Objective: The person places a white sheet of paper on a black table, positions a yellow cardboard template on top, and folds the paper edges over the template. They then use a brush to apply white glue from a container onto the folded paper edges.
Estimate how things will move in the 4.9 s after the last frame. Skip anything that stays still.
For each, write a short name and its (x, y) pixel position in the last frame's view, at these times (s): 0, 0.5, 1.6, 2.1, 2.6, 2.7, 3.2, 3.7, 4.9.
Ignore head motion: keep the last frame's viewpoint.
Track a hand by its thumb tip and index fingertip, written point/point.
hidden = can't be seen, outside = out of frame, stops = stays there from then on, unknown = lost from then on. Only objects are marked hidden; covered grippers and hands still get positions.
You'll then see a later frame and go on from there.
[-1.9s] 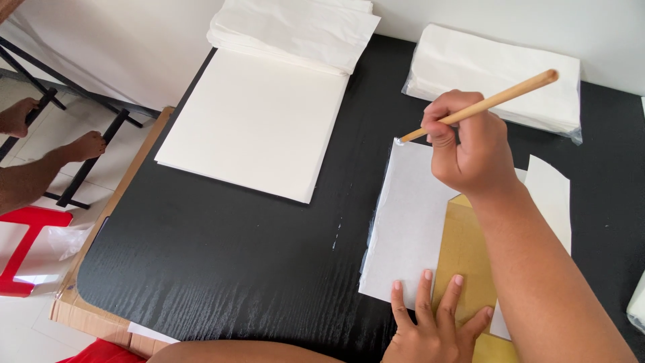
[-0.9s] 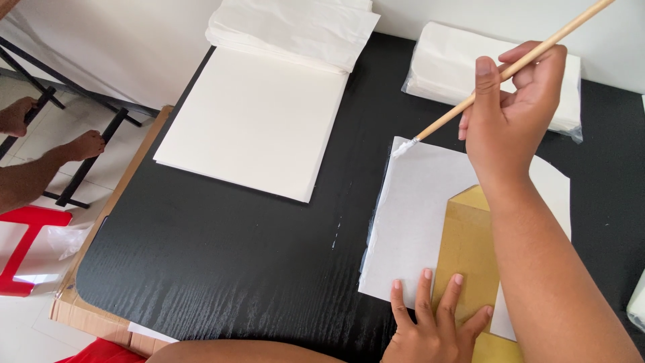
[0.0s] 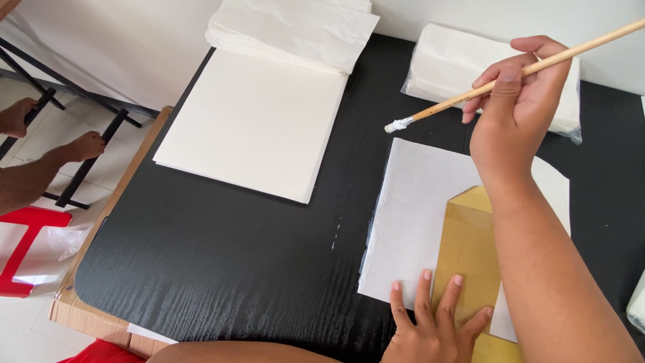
wooden-handled glue brush: (519, 74) (522, 70) (529, 67) outside outside outside outside outside outside
left hand: (492, 310)/(482, 294) (490, 310)/(486, 295) (488, 309)/(490, 294) outside/(489, 298) outside/(482, 306) outside/(484, 305) outside/(484, 302) outside/(476, 298) outside/(485, 302)

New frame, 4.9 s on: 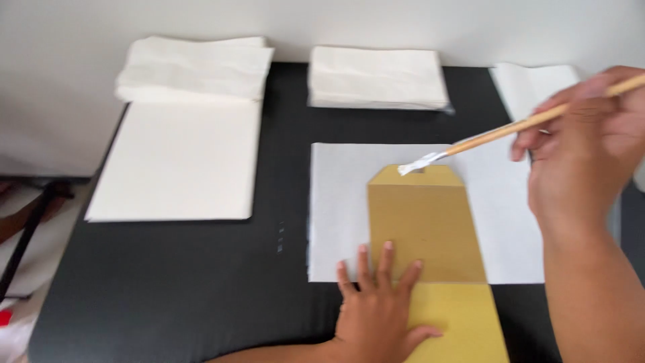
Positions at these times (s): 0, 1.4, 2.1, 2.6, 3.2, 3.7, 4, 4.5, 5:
wooden-handled glue brush: (539, 118) (361, 66) (352, 73) (362, 67) (368, 68) (369, 74) (359, 88) (373, 81) (375, 82)
left hand: (441, 334)/(418, 261) (442, 314)/(422, 260) (410, 276)/(415, 259) (411, 275)/(417, 255) (411, 276)/(419, 254) (411, 276)/(419, 255) (410, 276)/(420, 254) (411, 274)/(416, 254) (411, 279)/(422, 256)
right hand: (592, 77)/(587, 93) (335, 77)/(347, 83) (332, 75)/(346, 84) (342, 70)/(353, 77) (348, 71)/(357, 77) (349, 77)/(358, 84) (343, 88)/(355, 99) (353, 82)/(364, 90) (358, 81)/(367, 88)

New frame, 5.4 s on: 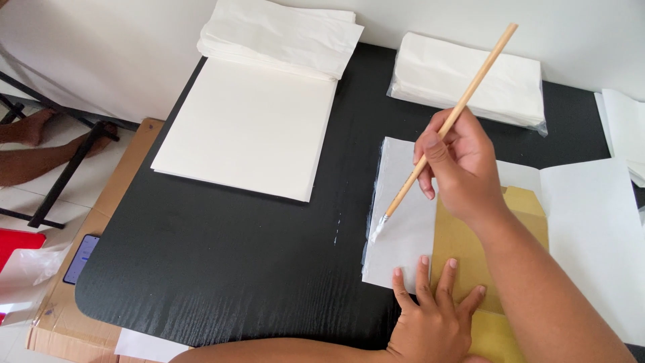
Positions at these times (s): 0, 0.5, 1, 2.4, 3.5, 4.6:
wooden-handled glue brush: (445, 128) (479, 94) (418, 158) outside outside outside
white sheet of paper: (484, 225) (484, 225) (484, 225) (484, 225) (469, 234) (455, 229)
left hand: outside/(487, 283) (467, 302)/(485, 284) (501, 354)/(484, 286) outside/(476, 288) outside/(479, 289) outside/(482, 287)
right hand: (425, 130)/(430, 139) (457, 92)/(461, 105) (400, 163)/(406, 168) outside (575, 329)/(577, 344) (501, 325)/(505, 305)

